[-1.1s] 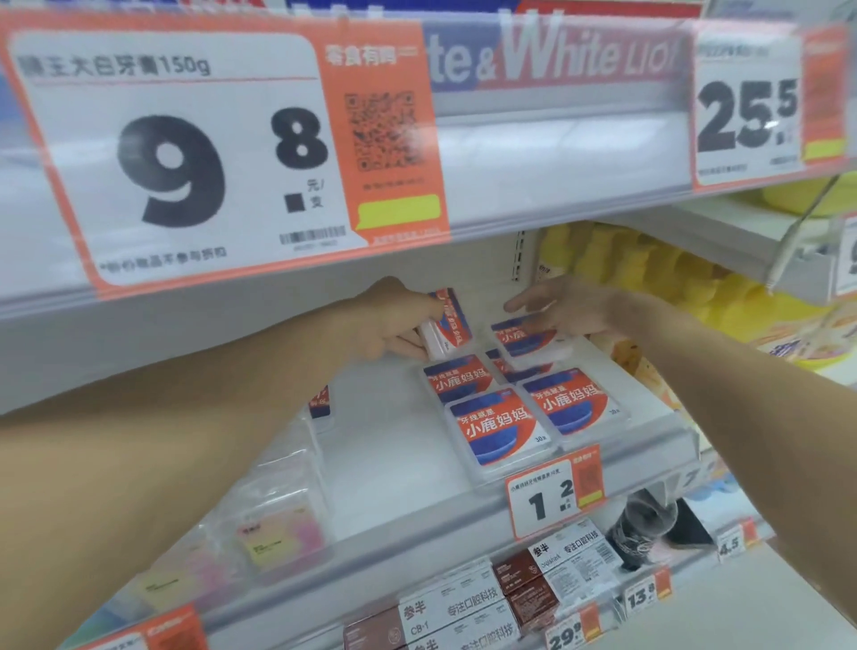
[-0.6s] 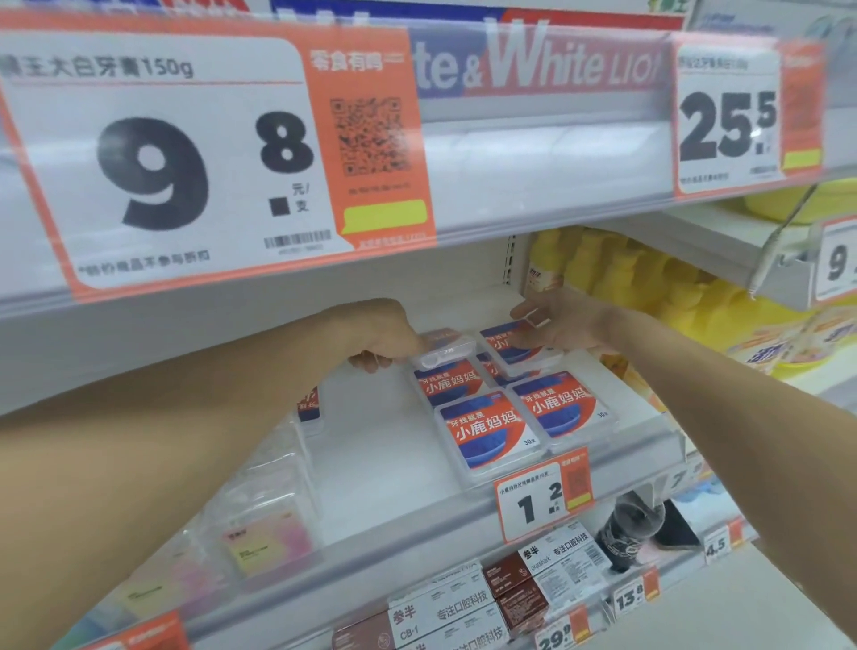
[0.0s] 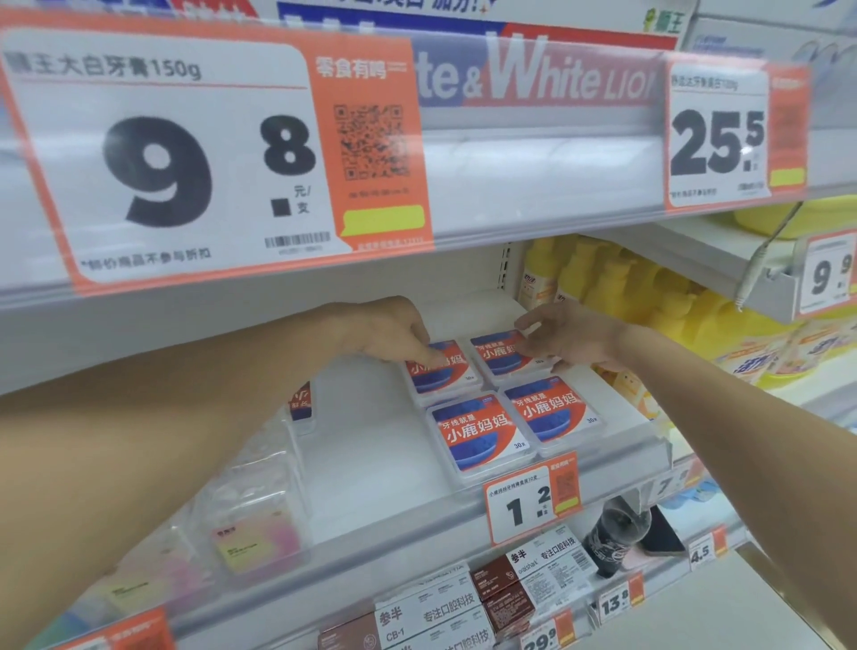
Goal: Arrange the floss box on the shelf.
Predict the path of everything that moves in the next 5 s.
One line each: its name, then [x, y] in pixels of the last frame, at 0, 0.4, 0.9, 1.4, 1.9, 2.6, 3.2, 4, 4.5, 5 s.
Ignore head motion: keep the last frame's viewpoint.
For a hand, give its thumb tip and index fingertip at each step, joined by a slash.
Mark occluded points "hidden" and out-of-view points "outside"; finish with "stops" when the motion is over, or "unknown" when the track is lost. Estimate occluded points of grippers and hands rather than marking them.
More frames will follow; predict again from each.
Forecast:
red and blue floss box: [300, 402] [300, 402] [300, 402] [298, 397] [302, 340] [493, 420] [485, 425] stops
red and blue floss box: hidden [363, 320] [358, 321] [353, 321] [438, 295] [571, 382] [563, 402] stops
left hand: [450, 359]/[427, 356] [453, 368]/[430, 364] [430, 337]/[407, 336] [317, 379]/[293, 376] [314, 325]/[283, 319] [523, 452]/[471, 394] [516, 449]/[464, 406] [502, 452]/[452, 393] [509, 455]/[458, 400] [507, 455]/[461, 402]
right hand: [514, 348]/[513, 331] [515, 357]/[514, 332] [497, 324]/[505, 295] [347, 336]/[368, 315] [432, 294]/[439, 248] [561, 379]/[558, 337] [570, 436]/[560, 371] [559, 450]/[560, 374] stops

